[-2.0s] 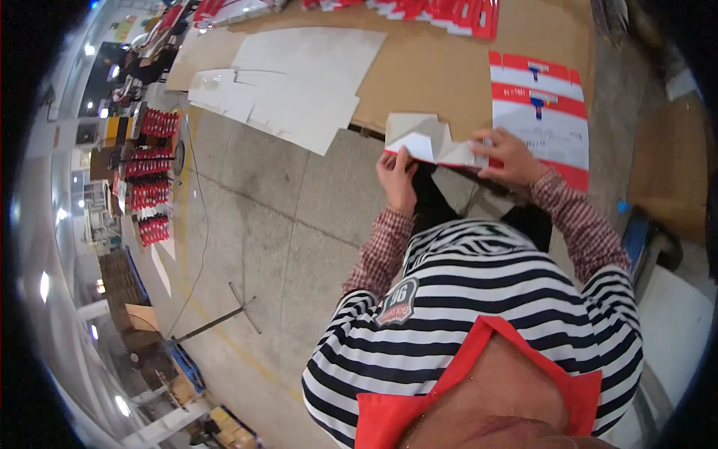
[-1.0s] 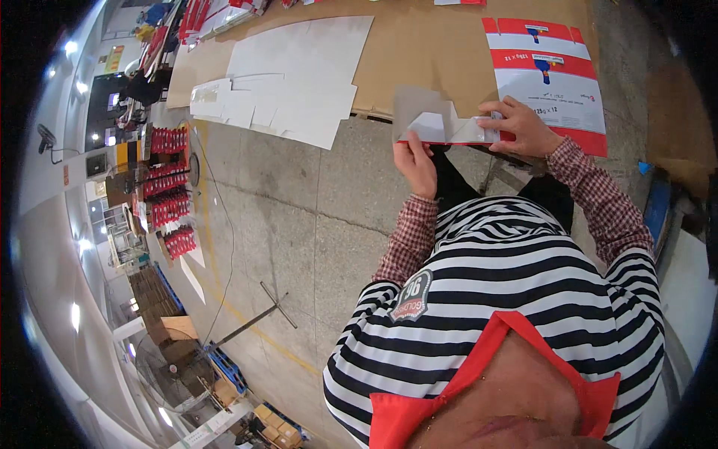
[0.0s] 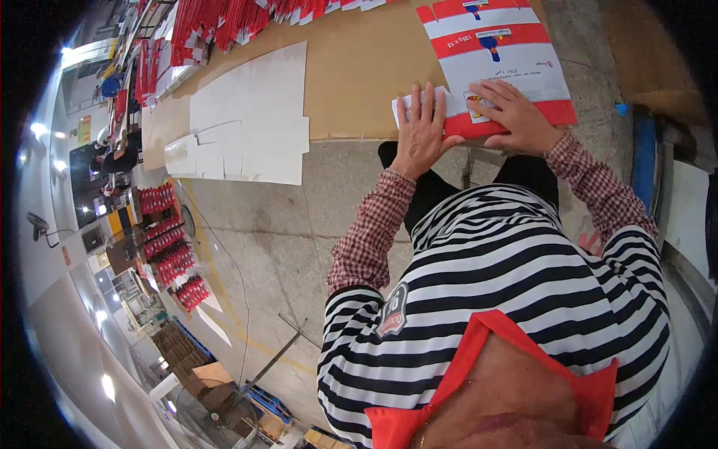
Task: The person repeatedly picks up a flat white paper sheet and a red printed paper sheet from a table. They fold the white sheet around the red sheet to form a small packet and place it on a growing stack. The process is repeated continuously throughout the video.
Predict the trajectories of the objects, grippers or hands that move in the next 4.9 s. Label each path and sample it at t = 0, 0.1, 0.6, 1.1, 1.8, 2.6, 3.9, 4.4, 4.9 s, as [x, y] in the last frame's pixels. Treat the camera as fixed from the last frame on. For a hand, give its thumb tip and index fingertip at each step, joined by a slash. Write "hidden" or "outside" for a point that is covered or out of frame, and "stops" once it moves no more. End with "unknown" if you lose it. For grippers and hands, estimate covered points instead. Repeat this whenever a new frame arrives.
red and white printed carton blank: [494, 74] [495, 71] [492, 67] [484, 52] outside stops
red and white printed carton blank: [247, 118] [247, 118] [247, 118] [247, 118] [247, 121] [412, 92] [467, 85] [472, 85] [461, 76]
left hand: [463, 140]/[439, 93] [464, 140]/[440, 94] [433, 88]/[417, 63] [414, 102]/[381, 81] [331, 138]/[311, 129] [504, 185]/[510, 139] [449, 139]/[441, 108] [492, 163]/[486, 106] [444, 151]/[435, 119]
right hand: [486, 138]/[472, 101] [486, 138]/[473, 104] [559, 95]/[562, 74] [564, 63]/[548, 30] [485, 2]/outside [530, 129]/[525, 120] [514, 137]/[505, 108] [585, 123]/[601, 105] [496, 111]/[463, 86]

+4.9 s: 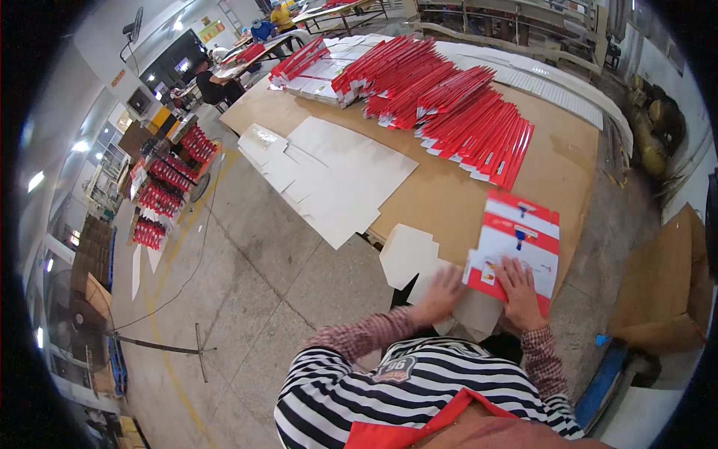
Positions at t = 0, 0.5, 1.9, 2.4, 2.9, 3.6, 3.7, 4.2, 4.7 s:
red and white printed carton blank: [499, 260] [505, 252] [521, 262] [526, 264] [550, 244] [521, 156] stops
red and white printed carton blank: [333, 176] [333, 176] [333, 176] [333, 176] [333, 176] [333, 176] [333, 176] [339, 171] [481, 265]
left hand: [455, 304]/[465, 278] [447, 265]/[446, 251] [474, 302]/[475, 253] [481, 274]/[486, 249] [508, 289]/[516, 261] [449, 256]/[448, 235] [407, 246]/[404, 228] [349, 226]/[349, 221] [471, 334]/[504, 303]
right hand: [508, 295]/[499, 266] [501, 296]/[509, 272] [491, 304]/[497, 268] [496, 300]/[495, 280] [525, 302]/[540, 286] [532, 177]/[534, 178] [538, 196]/[539, 190] [540, 233]/[542, 220] [546, 327]/[546, 321]

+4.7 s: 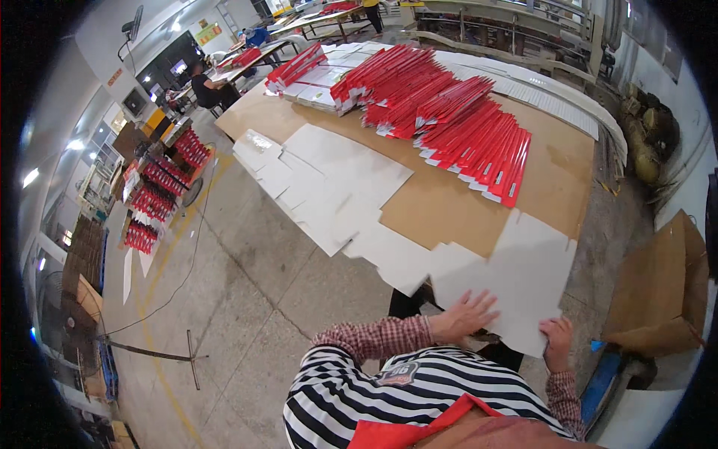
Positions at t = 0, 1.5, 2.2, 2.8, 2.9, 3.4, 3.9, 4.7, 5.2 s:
red and white printed carton blank: [477, 275] [512, 292] [498, 255] [492, 262] [497, 267] [505, 276] [515, 269] [520, 268] [559, 268]
left hand: [468, 344]/[501, 312] [497, 348]/[526, 313] [454, 281]/[445, 271] [416, 305]/[428, 287] [405, 312]/[417, 296] [418, 282]/[410, 272] [470, 310]/[473, 258] [474, 300]/[478, 264] [505, 305]/[512, 278]
right hand: [543, 335]/[542, 328] [569, 340]/[577, 332] [499, 294]/[508, 264] [451, 302]/[447, 281] [456, 312]/[451, 292] [458, 318]/[453, 297] [490, 311]/[491, 278] [486, 309]/[492, 284] [534, 312]/[547, 302]

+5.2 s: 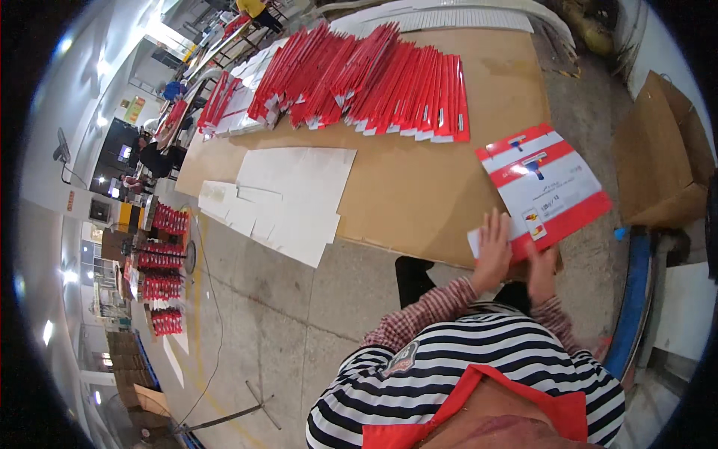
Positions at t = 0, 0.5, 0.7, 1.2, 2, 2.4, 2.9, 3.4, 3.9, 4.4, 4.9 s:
red and white printed carton blank: [538, 191] [504, 107] [473, 92] [460, 98] stops
red and white printed carton blank: [286, 198] [286, 198] [286, 198] [285, 195] [474, 223] [477, 204] [464, 205] [478, 226] [487, 232] [499, 232] [472, 206]
left hand: [503, 243]/[497, 214] [425, 228]/[405, 207] [427, 220]/[407, 200] [327, 253]/[317, 242] [474, 271]/[489, 248] [484, 237]/[486, 222] [496, 231]/[493, 213] [465, 272]/[469, 243] [500, 277]/[493, 244] [515, 299]/[522, 248] [442, 280]/[439, 255]
right hand: [535, 239]/[546, 222] [532, 122]/[526, 105] [476, 92]/[479, 87] [517, 166]/[516, 161] [562, 259]/[559, 251] [549, 225]/[559, 199] [538, 202]/[544, 175] [523, 260]/[521, 233] [531, 264]/[533, 235] [588, 244]/[586, 232] [488, 239]/[467, 218]

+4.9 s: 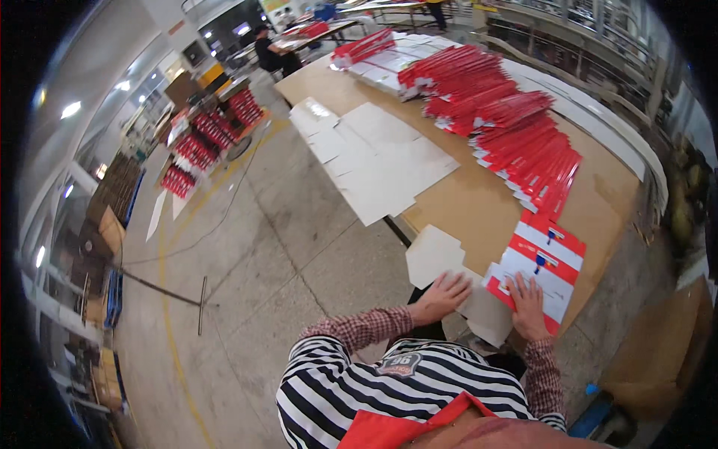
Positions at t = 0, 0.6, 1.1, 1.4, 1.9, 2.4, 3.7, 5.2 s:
red and white printed carton blank: [518, 275] [535, 271] [534, 277] [535, 285] [541, 290] [547, 289] [560, 197] [571, 189]
red and white printed carton blank: [374, 157] [374, 157] [374, 157] [374, 157] [374, 157] [374, 157] [374, 157] [515, 276]
left hand: [458, 313]/[472, 292] [483, 270]/[482, 260] [450, 303]/[468, 281] [439, 272]/[427, 253] [488, 316]/[508, 272] [497, 307]/[510, 272] [472, 260]/[469, 234] [503, 318]/[512, 305]
right hand: [514, 307]/[512, 279] [526, 306]/[531, 288] [485, 303]/[489, 284] [483, 317]/[487, 298] [499, 325]/[504, 293] [503, 320]/[514, 296] [560, 206]/[563, 199] [557, 352]/[564, 343]

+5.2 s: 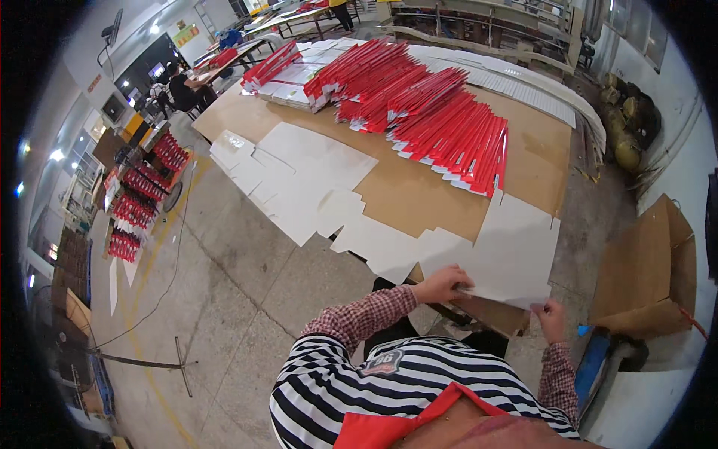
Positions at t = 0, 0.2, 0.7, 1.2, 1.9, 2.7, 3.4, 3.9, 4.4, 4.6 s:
red and white printed carton blank: [466, 256] [468, 252] [472, 262] [476, 261] [488, 261] [482, 255] [495, 257] [500, 260] [507, 265] [527, 270]
left hand: [466, 299]/[471, 284] [473, 282]/[473, 272] [435, 277]/[435, 261] [473, 315]/[486, 281] [423, 279]/[421, 271] [387, 303]/[401, 284] [448, 302]/[454, 253] [456, 293]/[458, 255] [462, 265]/[466, 242] [482, 277]/[487, 254]
right hand: [533, 314]/[537, 303] [529, 290]/[541, 274] [489, 304]/[490, 285] [554, 309]/[572, 297] [490, 278]/[501, 247] [441, 297]/[435, 276] [458, 307]/[453, 275] [463, 304]/[469, 272] [551, 301]/[561, 294] [583, 321]/[582, 316]

